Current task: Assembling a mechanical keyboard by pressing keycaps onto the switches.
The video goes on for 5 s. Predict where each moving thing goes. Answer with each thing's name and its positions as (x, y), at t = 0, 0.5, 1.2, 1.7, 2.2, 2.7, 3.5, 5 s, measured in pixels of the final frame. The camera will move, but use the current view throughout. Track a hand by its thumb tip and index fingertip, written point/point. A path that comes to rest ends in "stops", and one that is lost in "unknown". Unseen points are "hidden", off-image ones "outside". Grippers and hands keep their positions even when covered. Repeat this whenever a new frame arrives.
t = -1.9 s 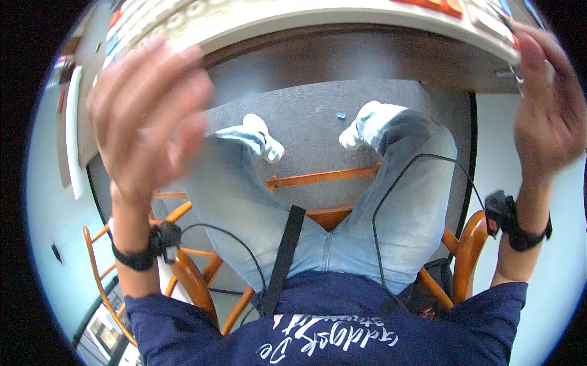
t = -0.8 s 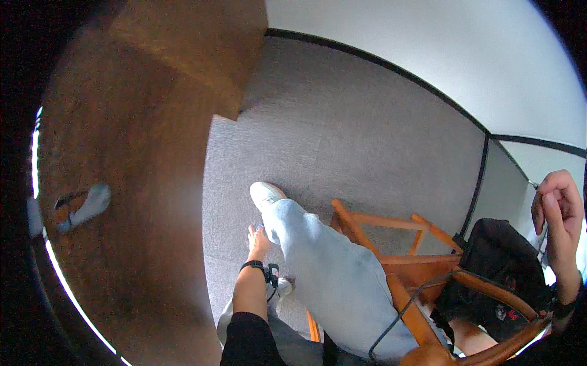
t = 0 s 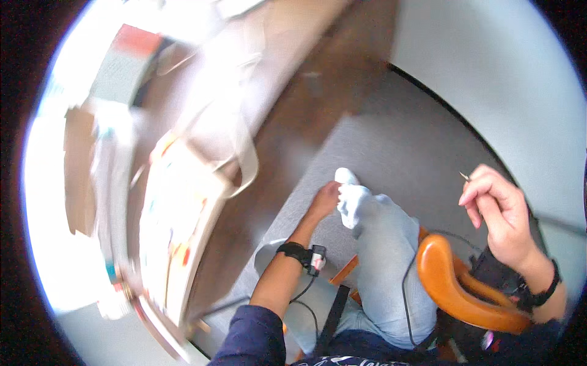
small blue keycap: hidden (204, 317) (188, 328) (217, 322) (205, 300) (136, 193) (167, 188) (147, 212)
small metal prying tool: (465, 178) (208, 308) (184, 323) (199, 307) (183, 296) hidden hidden (191, 211)
left hand: (338, 189)/(342, 186) (224, 336)/(192, 320) (201, 348)/(173, 339) (217, 333)/(196, 329) (198, 310)/(206, 304) (152, 306)/(157, 298) (160, 297)/(165, 293) (161, 294)/(158, 289)
right hand: (475, 193)/(463, 205) (243, 333)/(228, 317) (190, 334)/(190, 324) (209, 326)/(215, 318) (208, 315)/(186, 306) (137, 196)/(139, 183) (165, 190)/(167, 181) (191, 213)/(197, 202)

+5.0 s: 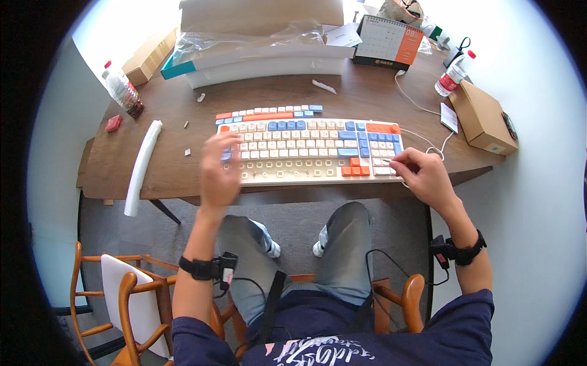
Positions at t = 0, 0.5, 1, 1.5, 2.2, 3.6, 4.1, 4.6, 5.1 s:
small metal prying tool: (388, 162) (362, 159) (361, 161) (360, 163) hidden (358, 162) stops
left hand: (238, 148)/(238, 141) (346, 164)/(346, 156) (346, 169)/(348, 158) (349, 164)/(350, 158) (346, 162)/(346, 157) (352, 162)/(355, 153) (352, 166)/(357, 157) (354, 168)/(353, 158) (348, 165)/(348, 158)
right hand: (394, 165)/(396, 165) (369, 159)/(373, 162) (355, 160)/(360, 157) (369, 163)/(374, 166) (354, 164)/(356, 157) (367, 173)/(367, 168) (371, 177)/(369, 168) (371, 168)/(371, 161) (368, 170)/(371, 165)

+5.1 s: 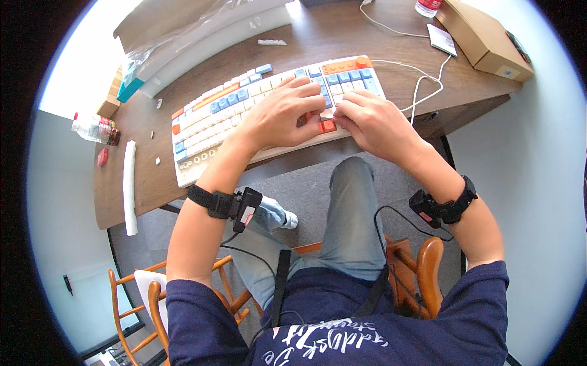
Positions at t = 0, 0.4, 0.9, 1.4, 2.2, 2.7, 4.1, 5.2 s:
small metal prying tool: (328, 115) (329, 115) (352, 170) (335, 203) (320, 204) (321, 201) (379, 159) hidden
orange keycap: (309, 116) (307, 118) (271, 40) (276, 49) (283, 62) (277, 63) (268, 69) (268, 69)
left hand: (316, 121)/(312, 114) (313, 127)/(307, 116) (278, 28)/(275, 35) (293, 63)/(282, 64) (283, 59)/(283, 57) (279, 69)/(279, 65) (216, 196)/(216, 186) (311, 270)/(312, 269)
right hand: (341, 122)/(343, 115) (344, 122)/(349, 115) (361, 177)/(368, 170) (345, 207)/(351, 198) (331, 209)/(335, 201) (332, 206)/(336, 198) (380, 145)/(377, 141) (364, 125)/(367, 112)

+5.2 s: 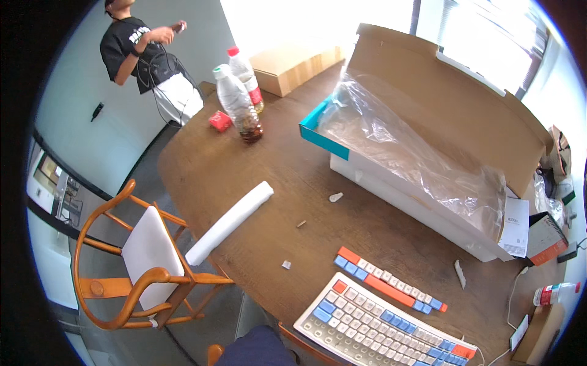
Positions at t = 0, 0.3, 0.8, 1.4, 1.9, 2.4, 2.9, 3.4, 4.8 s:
small metal prying tool: hidden hidden outside outside (359, 344) (354, 333) (369, 333) (365, 331) (360, 322)
left hand: outside/(292, 364) (311, 353)/(308, 350) outside (328, 283)/(328, 272) (337, 299)/(337, 285) (331, 293)/(330, 282) (330, 294)/(329, 282) (328, 291)/(326, 280) (334, 299)/(328, 288)
right hand: outside outside outside outside (362, 352)/(368, 350) (355, 343)/(361, 339) (369, 337)/(373, 341) (369, 334)/(373, 338) (365, 329)/(372, 325)

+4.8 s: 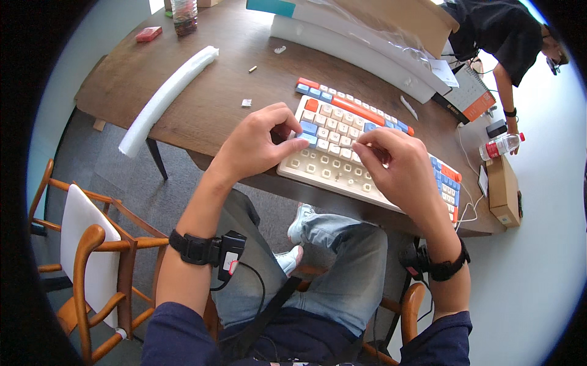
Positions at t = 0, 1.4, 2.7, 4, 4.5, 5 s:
small metal prying tool: (349, 146) (322, 139) (322, 144) (323, 147) (320, 145) (314, 141)
wide blue keycap: (308, 139) (308, 139) (308, 139) (310, 139) (320, 144) (314, 103)
left hand: (305, 144)/(294, 135) (308, 143)/(297, 135) (302, 146)/(296, 135) (311, 150)/(314, 135) (302, 151)/(304, 136) (296, 144)/(295, 134)
right hand: (359, 150)/(364, 146) (335, 137)/(342, 139) (331, 150)/(339, 149) (329, 158)/(337, 159) (325, 155)/(332, 156) (321, 156)/(326, 156)

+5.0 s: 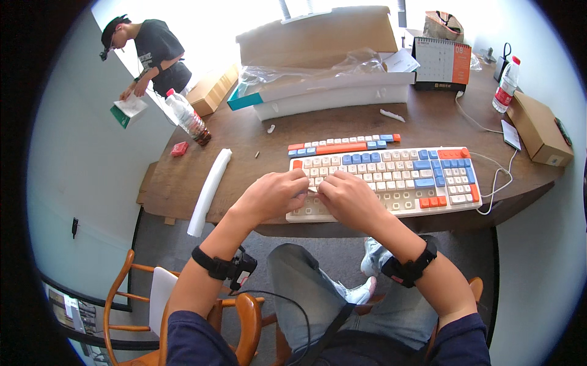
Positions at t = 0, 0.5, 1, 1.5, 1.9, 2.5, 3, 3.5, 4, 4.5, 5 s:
small metal prying tool: (313, 189) (315, 189) (312, 191) (313, 192) (314, 192) (313, 192) (322, 188) (328, 183) (334, 179) (323, 184) hidden
wide blue keycap: (290, 167) (274, 143) (294, 133) (294, 136) (296, 140) (292, 143) stops
left hand: (302, 197)/(298, 190) (279, 150)/(276, 144) (294, 138)/(297, 130) (290, 137)/(293, 134) (292, 139)/(297, 137) (290, 135)/(295, 133) (298, 167)/(302, 163) (313, 179)/(312, 177) (322, 192)/(318, 186) (323, 192)/(319, 185) (328, 190)/(323, 186)
right hand: (324, 198)/(328, 196) (326, 198)/(331, 196) (320, 200)/(329, 200) (328, 202)/(330, 201) (327, 200)/(330, 200) (323, 199)/(330, 199) (330, 190)/(336, 187) (348, 178)/(351, 175) (338, 176)/(343, 173) (326, 178)/(332, 176) (336, 180)/(332, 179)

